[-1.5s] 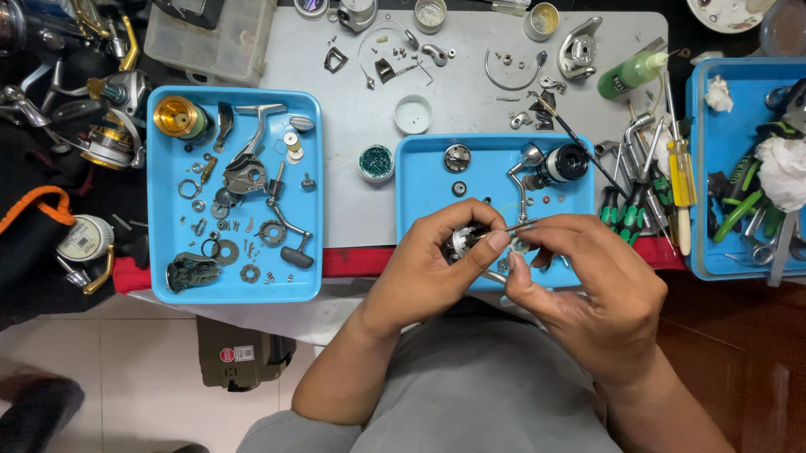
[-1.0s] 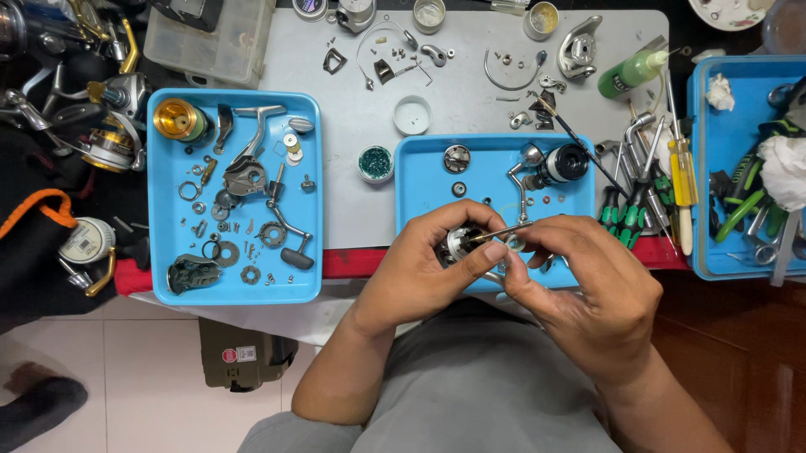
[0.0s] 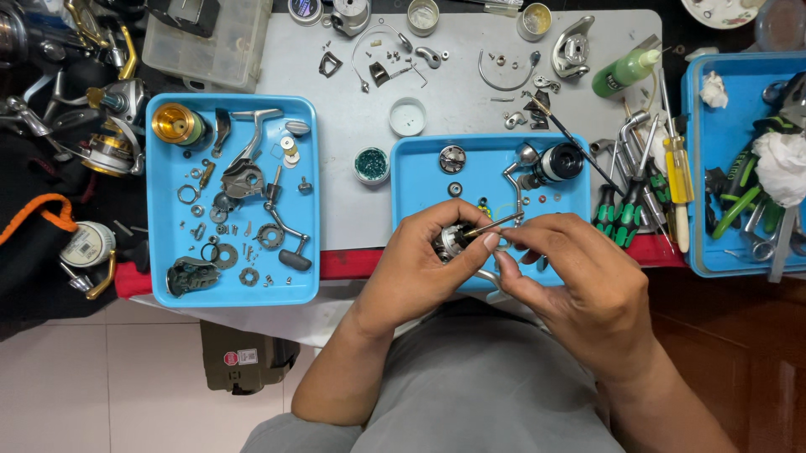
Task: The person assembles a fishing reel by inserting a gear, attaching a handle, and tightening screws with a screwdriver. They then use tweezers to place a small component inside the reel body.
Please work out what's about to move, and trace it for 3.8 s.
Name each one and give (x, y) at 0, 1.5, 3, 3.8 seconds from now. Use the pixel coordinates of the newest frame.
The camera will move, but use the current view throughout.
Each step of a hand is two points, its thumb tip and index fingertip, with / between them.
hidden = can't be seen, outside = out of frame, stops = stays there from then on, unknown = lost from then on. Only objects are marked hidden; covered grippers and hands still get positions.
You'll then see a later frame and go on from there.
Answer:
silver fishing reel body with shaft: (451, 240) (469, 248) stops
small silver ring component: (502, 244) (505, 275) (483, 249) (485, 252)
left hand: (495, 237)/(492, 234) (501, 251)/(490, 244) (486, 253)/(485, 240) (481, 256)/(488, 243)
right hand: (498, 250)/(507, 236) (497, 285)/(514, 256) (485, 269)/(492, 238) (487, 271)/(496, 246)

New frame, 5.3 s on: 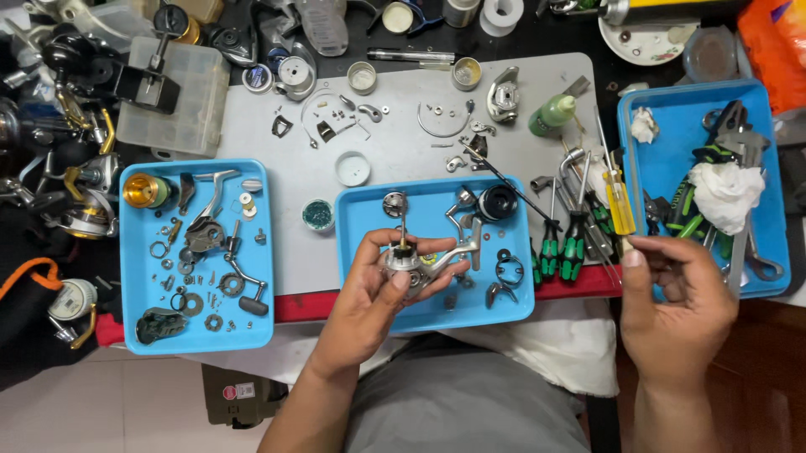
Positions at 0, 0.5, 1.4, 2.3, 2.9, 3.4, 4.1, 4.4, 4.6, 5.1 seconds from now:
silver fishing reel body with shaft: (405, 266) (475, 263) (530, 265) (420, 274) (441, 274) (444, 278) (447, 273) (452, 279) (445, 283) (442, 288)
metal tweezers: (602, 255) (602, 255) (611, 248) (520, 264) (518, 286) (517, 290) (518, 288) (519, 290) (515, 292) (513, 299)
left hand: (403, 276)/(413, 249) (496, 273)/(486, 247) (543, 278)/(540, 233) (426, 288)/(445, 239) (453, 280)/(465, 253) (455, 280)/(467, 258) (460, 278)/(470, 259) (442, 267)/(469, 256) (427, 255)/(464, 267) (429, 267)/(461, 269)
right hand: (630, 249)/(634, 242) (663, 212)/(668, 200) (628, 292)/(615, 254) (495, 270)/(482, 262) (490, 296)/(486, 279) (492, 293)/(490, 285) (496, 291)/(494, 284) (497, 296)/(496, 288) (492, 300)/(490, 293) (488, 305)/(487, 298)

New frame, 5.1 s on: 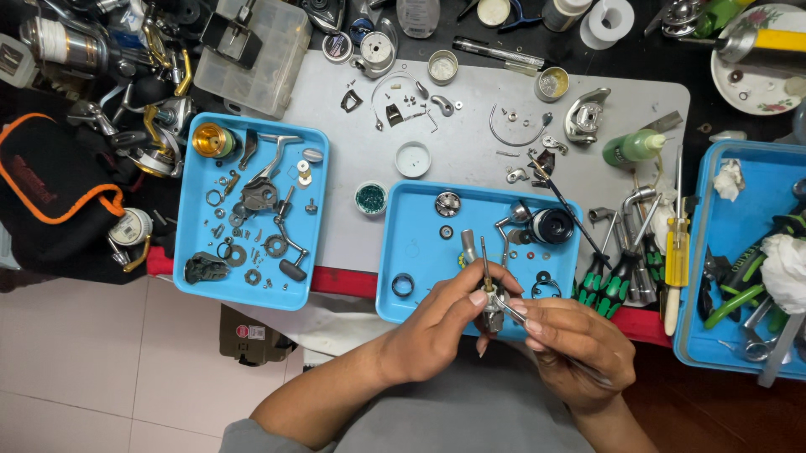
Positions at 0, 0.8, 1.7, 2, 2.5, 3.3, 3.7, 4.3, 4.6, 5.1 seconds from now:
metal tweezers: (559, 338) (567, 345) (577, 362) (573, 364) (573, 361) (591, 346) (586, 349) (579, 326) (576, 320) (573, 311)
left hand: (486, 290)/(512, 295) (494, 306)/(514, 296) (497, 315)/(513, 299) (498, 319)/(514, 300) stops
right hand: (531, 336)/(532, 329) (545, 348)/(541, 337) (554, 361)/(553, 344) (548, 356)/(548, 343) (550, 355)/(548, 343) (569, 346)/(561, 329) (557, 335)/(556, 327) (553, 320)/(552, 318) (554, 315)/(553, 317) (556, 308)/(553, 310)

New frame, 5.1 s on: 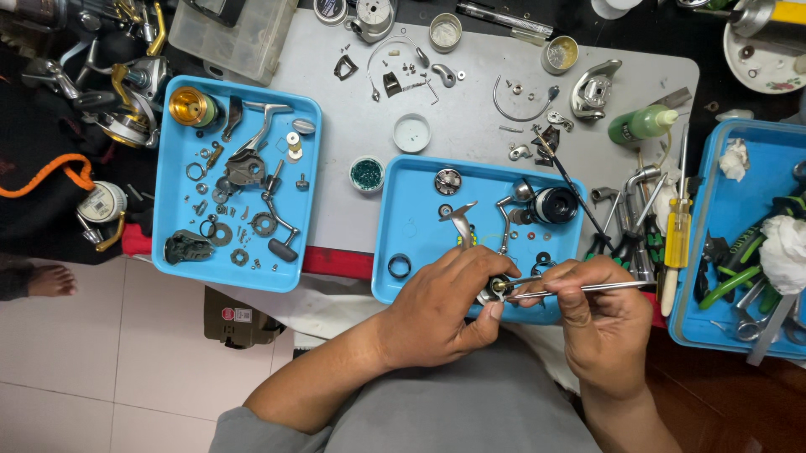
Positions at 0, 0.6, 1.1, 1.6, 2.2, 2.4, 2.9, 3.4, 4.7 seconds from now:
silver fishing reel body with shaft: (495, 289) (496, 289) (499, 288) (501, 287) (500, 287) (502, 288) (501, 289) (471, 303) (414, 276)
metal tweezers: (579, 289) (575, 286) (580, 286) (584, 293) (585, 294) (585, 298) (587, 301) (632, 310) (540, 268)
left hand: (502, 304)/(514, 276) (503, 303)/(515, 276) (507, 304)/(518, 275) (509, 303)/(517, 273) (509, 303)/(513, 276) (508, 304)/(513, 274) (507, 303)/(512, 278) (483, 329)/(488, 293) (435, 294)/(433, 266)
right hand: (562, 287)/(557, 288) (560, 286)/(554, 289) (560, 286)/(553, 287) (561, 289)/(553, 290) (559, 292)/(554, 289) (558, 294)/(556, 289) (558, 295)/(559, 293) (610, 307)/(601, 300) (501, 284)/(506, 270)

